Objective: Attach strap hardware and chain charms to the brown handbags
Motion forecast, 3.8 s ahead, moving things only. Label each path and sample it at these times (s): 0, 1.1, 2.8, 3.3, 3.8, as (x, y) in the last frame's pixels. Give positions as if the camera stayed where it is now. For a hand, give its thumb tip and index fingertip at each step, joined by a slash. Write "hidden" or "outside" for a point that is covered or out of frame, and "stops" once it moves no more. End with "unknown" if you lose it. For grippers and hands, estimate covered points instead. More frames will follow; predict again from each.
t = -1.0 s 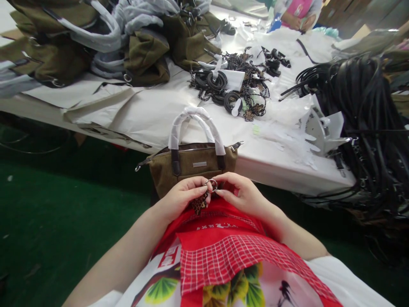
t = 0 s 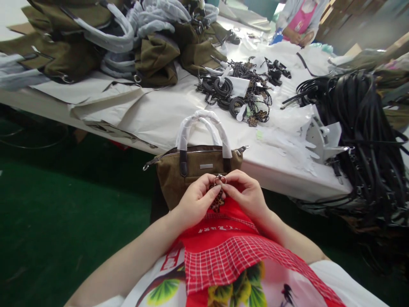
brown handbag with white-wrapped handles: (195, 168) (195, 168) (209, 175) (206, 178) (204, 172)
braided chain charm with ring: (219, 196) (232, 200) (234, 184) (230, 185) (230, 185)
left hand: (223, 186)/(221, 187) (232, 176)/(227, 185) (238, 157)/(228, 155) (233, 152)/(226, 152) (226, 161)/(222, 163)
right hand: (223, 186)/(222, 185) (236, 179)/(232, 188) (234, 160)/(233, 166) (227, 163)/(227, 169) (231, 159)/(230, 165)

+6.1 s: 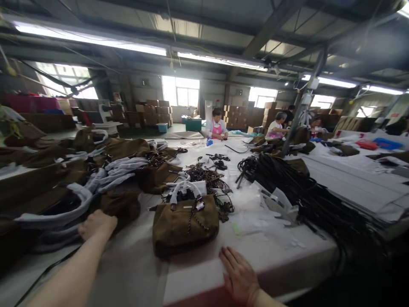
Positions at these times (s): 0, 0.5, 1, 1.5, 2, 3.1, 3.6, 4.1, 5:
brown handbag with white-wrapped handles: (117, 207) (87, 183) outside outside outside outside outside outside outside
left hand: (117, 211)/(108, 213) (33, 180)/(26, 189) unknown
right hand: (225, 276)/(217, 254) (226, 274)/(219, 258) outside (192, 299)/(173, 306) outside outside outside outside (242, 227)/(239, 224)

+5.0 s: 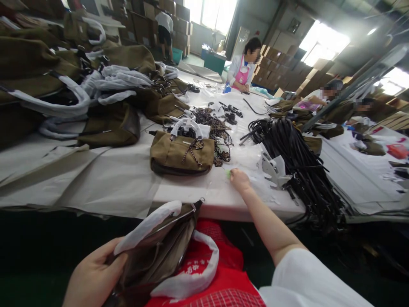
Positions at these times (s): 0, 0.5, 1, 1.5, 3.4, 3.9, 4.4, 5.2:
brown handbag with white-wrapped handles: (160, 252) (158, 251) (155, 256) (156, 257) (157, 259) (154, 249) (171, 240) (209, 245)
left hand: (128, 249)/(136, 234) (126, 252)/(131, 243) (126, 253)/(132, 243) (126, 251)/(133, 241) (145, 253)/(143, 254) unknown
right hand: (232, 175)/(230, 173) (230, 176)/(232, 176) (217, 181)/(217, 179) (215, 184)/(216, 186) (161, 244)/(155, 248) (110, 304)/(118, 300) (150, 249)/(156, 257) (211, 224)/(205, 224)

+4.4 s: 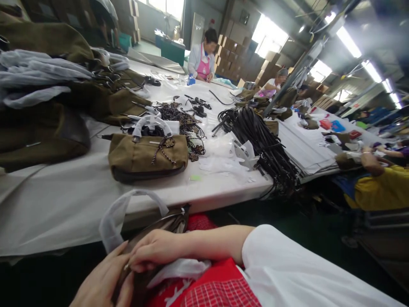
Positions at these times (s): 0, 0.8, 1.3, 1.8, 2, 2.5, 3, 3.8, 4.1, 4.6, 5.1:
brown handbag with white-wrapped handles: (153, 247) (195, 238) (204, 228) (202, 232) (200, 231) (200, 236) (206, 230) (189, 245) (185, 243) stops
left hand: (130, 273)/(137, 254) (202, 216)/(203, 223) (200, 214)/(201, 221) (198, 218)/(199, 224) (194, 218)/(197, 223) (195, 224)/(200, 230) (201, 223)/(204, 225) (189, 222)/(195, 226) (183, 220)/(191, 225) stops
right hand: (130, 266)/(139, 271) (195, 218)/(189, 220) (240, 171)/(239, 167) (245, 165)/(244, 169) (260, 159)/(259, 163) (251, 164)/(252, 167) (227, 197)/(225, 200) (195, 219)/(195, 224) (202, 219)/(203, 229) (200, 218)/(201, 227) (197, 222)/(202, 230)

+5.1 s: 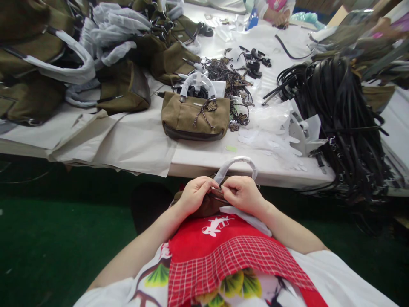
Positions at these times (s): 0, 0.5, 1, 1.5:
left hand: (213, 182)/(219, 189) (213, 182)/(219, 189) (214, 190)/(219, 189) (208, 183)/(207, 188)
right hand: (225, 188)/(228, 197) (222, 189)/(224, 197) (219, 190)/(221, 197) (216, 187)/(217, 193)

